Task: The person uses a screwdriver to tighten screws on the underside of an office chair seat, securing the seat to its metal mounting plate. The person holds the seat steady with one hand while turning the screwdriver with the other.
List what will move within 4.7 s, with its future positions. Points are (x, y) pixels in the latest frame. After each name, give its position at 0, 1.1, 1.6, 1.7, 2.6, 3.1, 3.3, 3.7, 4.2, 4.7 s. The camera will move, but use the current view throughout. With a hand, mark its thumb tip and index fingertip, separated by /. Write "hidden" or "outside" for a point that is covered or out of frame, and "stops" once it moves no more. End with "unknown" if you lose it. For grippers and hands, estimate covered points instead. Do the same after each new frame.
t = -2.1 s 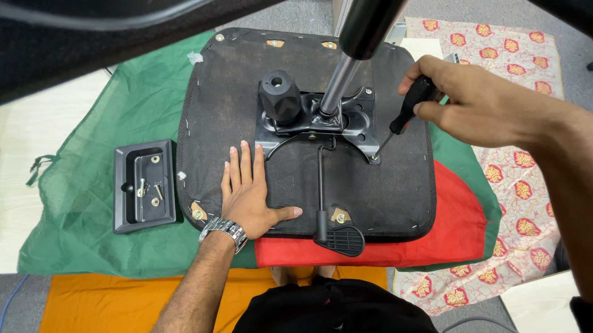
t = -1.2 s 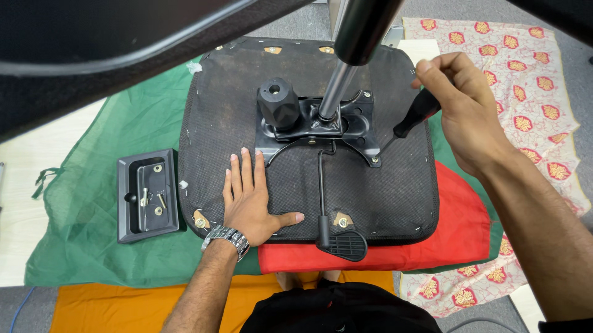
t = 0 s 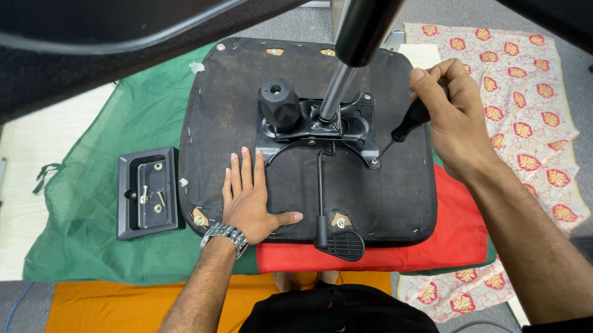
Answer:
right hand: (418, 74)/(425, 88) (418, 74)/(410, 75) (451, 82)/(435, 85) (446, 85)/(433, 89) (425, 93)/(416, 103) (418, 96)/(411, 103) (419, 97)/(412, 104) (410, 95)/(404, 100) (419, 98)/(414, 100) (418, 99)/(418, 105)

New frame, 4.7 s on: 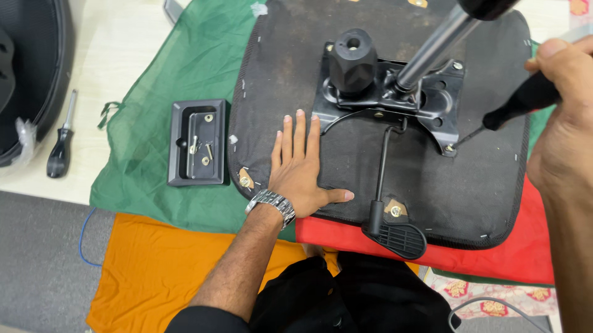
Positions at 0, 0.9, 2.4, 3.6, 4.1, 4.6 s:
black and red screwdriver: (514, 106) (501, 98) (523, 102) (539, 109) (530, 106) (535, 113)
right hand: (551, 71)/(547, 80) (539, 65)/(534, 56) (565, 50)/(552, 72) outside/(567, 94) outside/(576, 96) outside/(579, 96)

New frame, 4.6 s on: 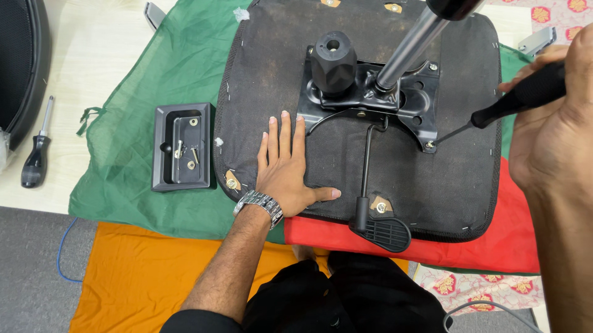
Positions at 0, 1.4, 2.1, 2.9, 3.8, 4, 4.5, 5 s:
black and red screwdriver: (503, 107) (502, 89) (497, 91) (498, 91) (498, 93) stops
right hand: (586, 61)/(540, 91) outside/(540, 67) (592, 45)/(532, 60) outside/(530, 58) (563, 22)/(522, 63) (549, 24)/(524, 56) (569, 17)/(523, 65) (554, 37)/(530, 65)

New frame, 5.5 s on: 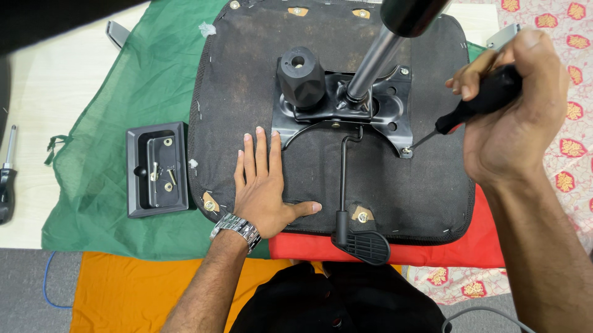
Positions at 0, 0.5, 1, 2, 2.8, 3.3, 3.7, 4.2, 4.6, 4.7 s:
black and red screwdriver: (463, 112) (460, 106) (474, 102) (464, 108) (462, 98) (465, 119) (464, 120) (483, 110) (487, 121) (483, 125)
right hand: (530, 52)/(503, 97) (518, 44)/(480, 83) (534, 55)/(495, 79) (504, 64)/(479, 96) (516, 55)/(494, 95) (521, 48)/(503, 95) (462, 85)/(486, 103) (478, 123)/(492, 108) (475, 129)/(504, 118) (474, 116)/(501, 112)

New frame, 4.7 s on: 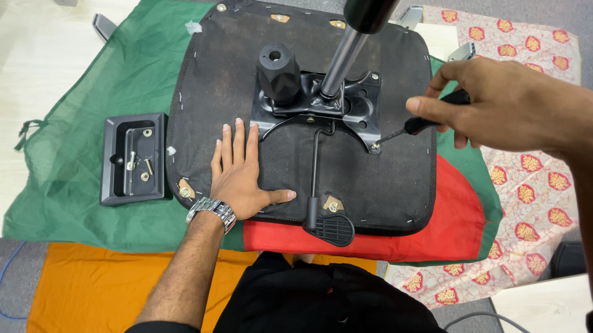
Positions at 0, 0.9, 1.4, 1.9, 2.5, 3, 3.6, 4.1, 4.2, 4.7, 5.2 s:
black and red screwdriver: (428, 118) (417, 100) (411, 94) (418, 98) (419, 90) (420, 108) (421, 95) (418, 76) (424, 82) (417, 85) (454, 95)
left hand: (295, 200)/(249, 124) (292, 197)/(248, 122) (292, 197)/(247, 122) (246, 135)/(239, 116) (255, 143)/(251, 112) (267, 153)/(257, 117) (370, 109)/(369, 85) (455, 74)/(468, 42) (464, 96)/(446, 69) (466, 78)/(445, 93) (498, 117)/(440, 99)
right hand: (419, 110)/(443, 109) (416, 85)/(422, 84) (431, 63)/(429, 53) (434, 44)/(434, 58) (443, 55)/(425, 57) (424, 77)/(432, 79) (416, 83)/(430, 52) (408, 114)/(427, 69) (392, 152)/(407, 103) (410, 161)/(443, 138) (414, 161)/(443, 141)

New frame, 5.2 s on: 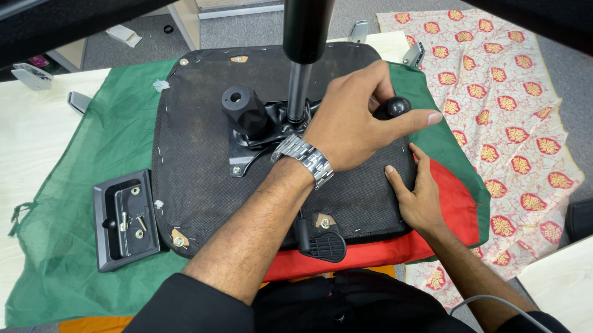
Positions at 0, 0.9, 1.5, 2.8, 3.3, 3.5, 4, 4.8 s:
black and red screwdriver: (389, 110) (404, 133) (384, 106) (401, 97) (374, 93) (367, 97) (368, 115) (361, 113)
left hand: (431, 123)/(380, 115) (454, 133)/(425, 129) (429, 97)/(406, 122) (408, 64)/(416, 94) (407, 90)/(376, 87) (400, 89)/(384, 103) (408, 76)/(379, 97) (381, 63)/(386, 86)

